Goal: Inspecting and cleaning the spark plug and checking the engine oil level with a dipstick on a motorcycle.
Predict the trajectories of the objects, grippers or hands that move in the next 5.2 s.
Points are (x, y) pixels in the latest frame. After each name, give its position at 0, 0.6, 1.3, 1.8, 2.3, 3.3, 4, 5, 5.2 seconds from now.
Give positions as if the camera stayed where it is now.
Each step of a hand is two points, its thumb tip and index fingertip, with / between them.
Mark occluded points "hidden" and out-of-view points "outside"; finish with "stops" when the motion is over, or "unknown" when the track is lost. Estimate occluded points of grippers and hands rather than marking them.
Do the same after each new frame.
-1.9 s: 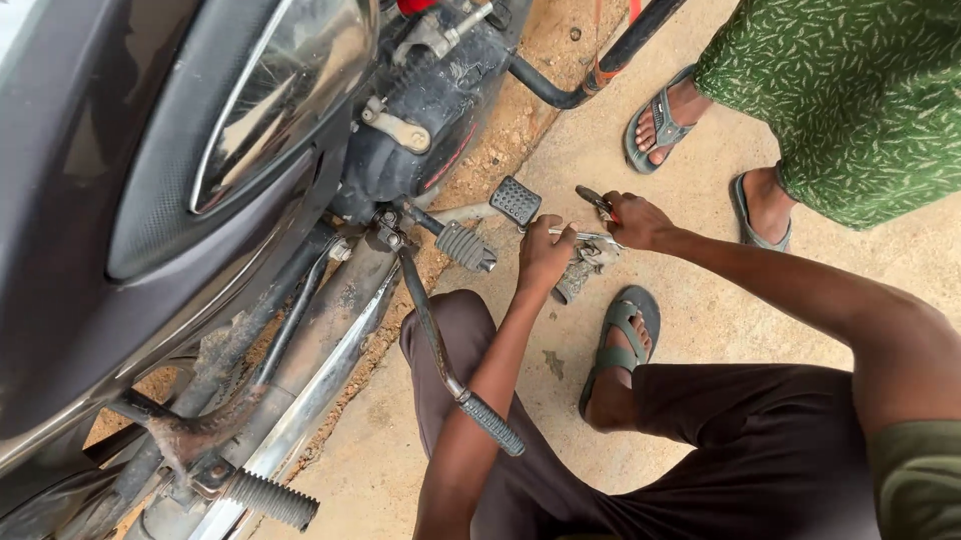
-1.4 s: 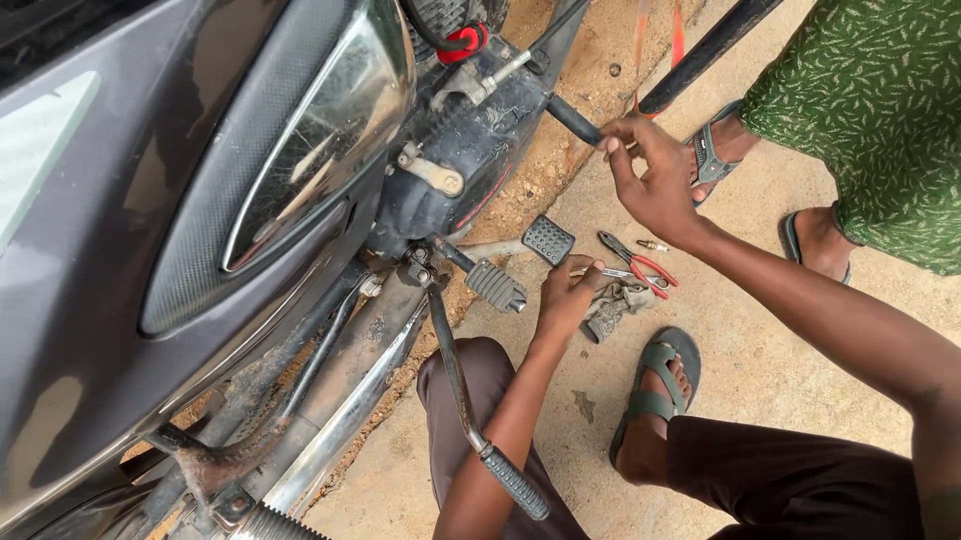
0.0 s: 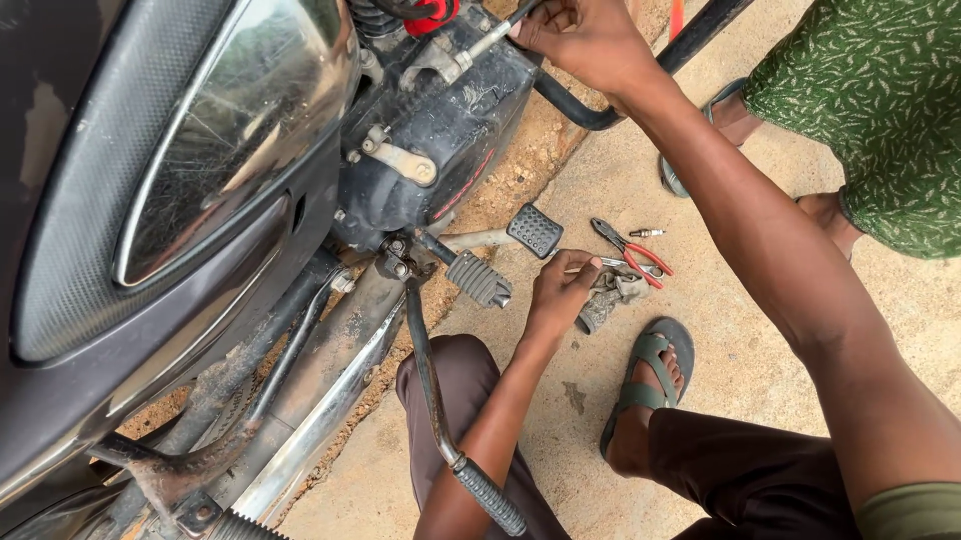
black oil dipstick: (529, 40) (525, 34) (522, 35) (523, 26) (635, 41) (678, 129) (583, 169) (638, 221) (627, 220)
dirty grey rag: (607, 297) (607, 297) (607, 297) (607, 297) (607, 297) (669, 240) (639, 218) (594, 176) (569, 186)
left hand: (598, 261)/(593, 260) (586, 260)/(582, 260) (584, 262)/(578, 264) (580, 263)/(576, 265) (578, 297)/(563, 285) (630, 243)/(624, 215) (609, 191)/(627, 199) (592, 170)/(583, 152) (586, 166)/(576, 155)
right hand: (523, 25)/(526, 23) (518, 38)/(516, 12) (519, 42)/(523, 19) (550, 17)/(556, 17) (737, 10)/(721, 11) (754, 120)/(731, 123) (626, 243)/(621, 226) (686, 250)/(672, 245) (679, 258)/(675, 250)

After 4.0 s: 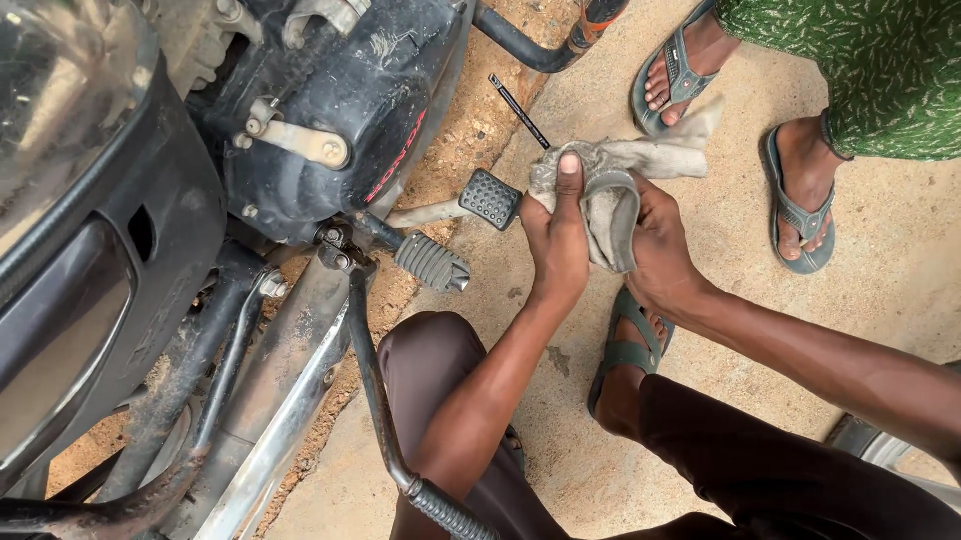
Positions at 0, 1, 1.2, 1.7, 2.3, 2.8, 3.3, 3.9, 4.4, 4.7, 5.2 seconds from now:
black oil dipstick: (538, 132) (604, 188) (592, 188) (582, 131) (571, 220) (553, 141) (460, 203) (469, 239) (423, 246) (410, 247) (407, 248)
dirty grey rag: (604, 186) (545, 146) (519, 160) (597, 180) (519, 170) (614, 170) (576, 96) outside outside (482, 16) outside
left hand: (568, 158)/(590, 163) (542, 139)/(532, 117) (535, 134)/(525, 120) (601, 180)/(602, 165) (508, 135)/(513, 135) (575, 176)/(560, 112) (496, 190)/(499, 126) (484, 211)/(478, 159) (453, 206)/(450, 163) (435, 202)/(434, 159) (435, 209)/(440, 169)
right hand: (592, 214)/(586, 194) (658, 216)/(643, 212) (651, 227)/(646, 218) (639, 171)/(627, 177) (607, 253)/(632, 236) (592, 201)/(623, 170) (585, 99)/(595, 73) outside outside outside outside

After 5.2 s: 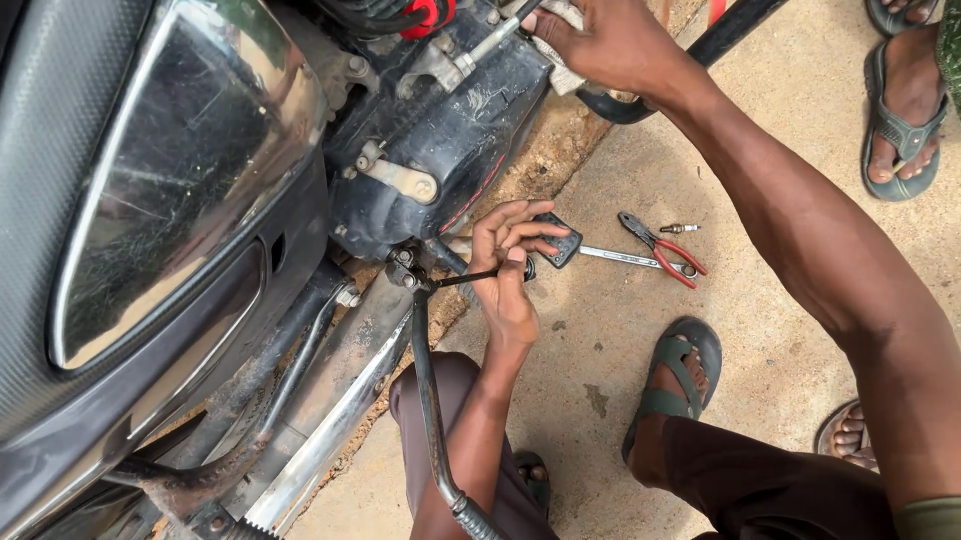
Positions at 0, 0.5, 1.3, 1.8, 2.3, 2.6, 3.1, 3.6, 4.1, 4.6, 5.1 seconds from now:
black oil dipstick: (483, 276) (480, 280) (481, 275) (483, 275) (481, 277) (482, 270) (513, 248) (594, 143) (597, 158) (577, 259) (652, 280)
dirty grey rag: (563, 50) (565, 41) (620, 92) (561, 55) (609, 112) (565, 77) (603, 215) (587, 239) (594, 219) (528, 216) (584, 219)
left hand: (514, 243)/(521, 207) (516, 244)/(519, 206) (518, 242)/(521, 205) (518, 246)/(522, 208) (511, 240)/(515, 206) (515, 238)/(519, 204) (547, 236)/(547, 169) (583, 253)/(560, 177) (557, 218)/(580, 197) (539, 187)/(537, 167) (562, 211)/(590, 173)
right hand: (524, 32)/outside (547, 48)/(544, 26) (585, 74)/(579, 43) (526, 39)/(534, 6) (549, 45)/(555, 48) (531, 19)/outside (585, 209)/(575, 174) (615, 238)/(585, 193) (620, 233)/(634, 191) (609, 308)/(618, 277) (683, 315)/(656, 321)

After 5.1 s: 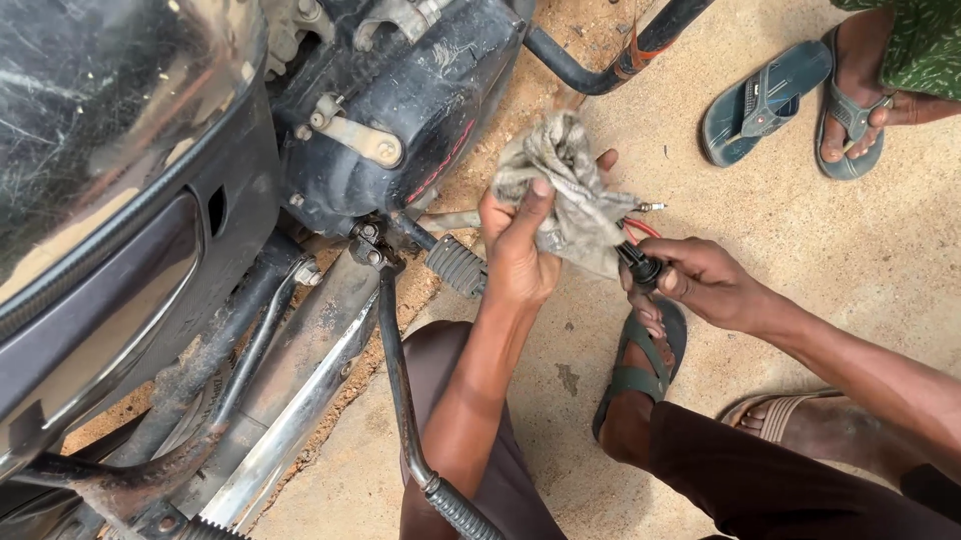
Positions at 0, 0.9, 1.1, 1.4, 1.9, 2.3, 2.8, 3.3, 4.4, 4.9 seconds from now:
black oil dipstick: (628, 253) outside outside outside outside outside outside outside (662, 16) (653, 53)
dirty grey rag: (563, 187) (529, 201) (515, 205) (531, 210) (518, 207) (515, 206) (512, 205) (513, 203) (517, 229) (513, 236)
left hand: (541, 179)/(568, 140) (506, 182)/(506, 176) (489, 184)/(494, 177) (520, 192)/(514, 195) (508, 188)/(505, 186) (503, 187)/(501, 185) (499, 188)/(500, 187) (503, 187)/(502, 183) (525, 197)/(500, 141) (526, 207)/(500, 143)
right hand: (658, 288)/(632, 295) outside outside outside outside outside (522, 2)/outside (513, 4)/outside (787, 16)/(775, 39) (778, 18)/(765, 29)

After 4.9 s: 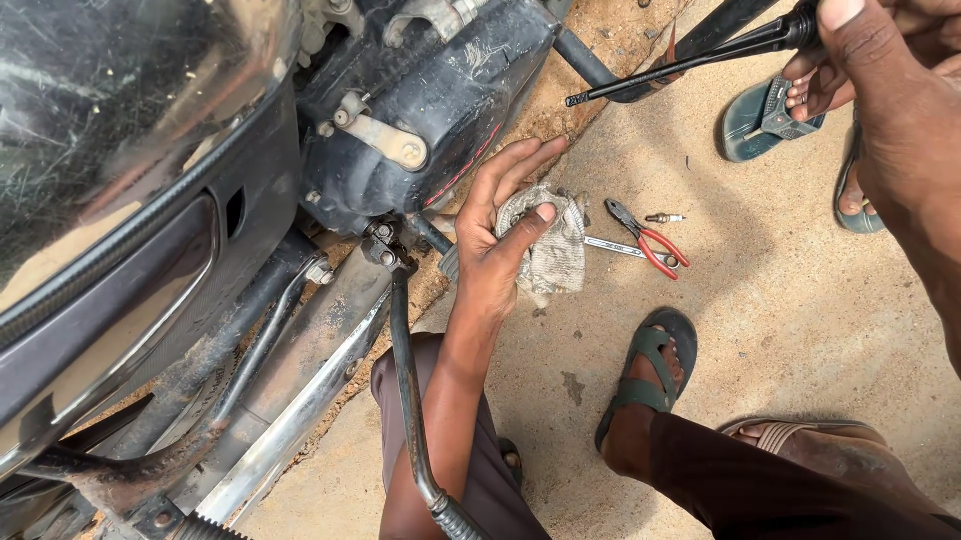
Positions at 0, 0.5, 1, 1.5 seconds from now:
black oil dipstick: (703, 58) (694, 79) (672, 92) (689, 92)
right hand: (846, 28)/(827, 39) (823, 41)/(813, 72) (769, 48)/(762, 62) (807, 47)/(799, 98)

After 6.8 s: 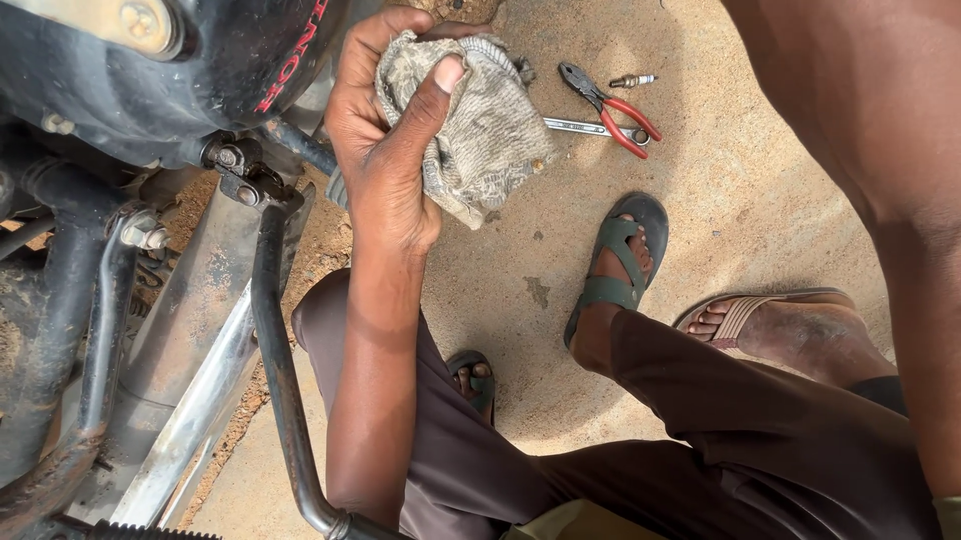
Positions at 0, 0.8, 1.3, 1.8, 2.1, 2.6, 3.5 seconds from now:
red-handled pliers: (605, 105) (605, 105) (605, 105) (605, 105) (610, 88) outside hidden
dirty grey rag: (466, 123) (474, 120) (475, 124) (436, 99) (439, 96) (438, 94) (468, 117)
left hand: (458, 77)/(429, 40) (460, 79)/(437, 42) (462, 78)/(440, 59) (415, 42)/(390, 32) (425, 41)/(412, 33) (412, 31)/(399, 2) (445, 49)/(436, 15)

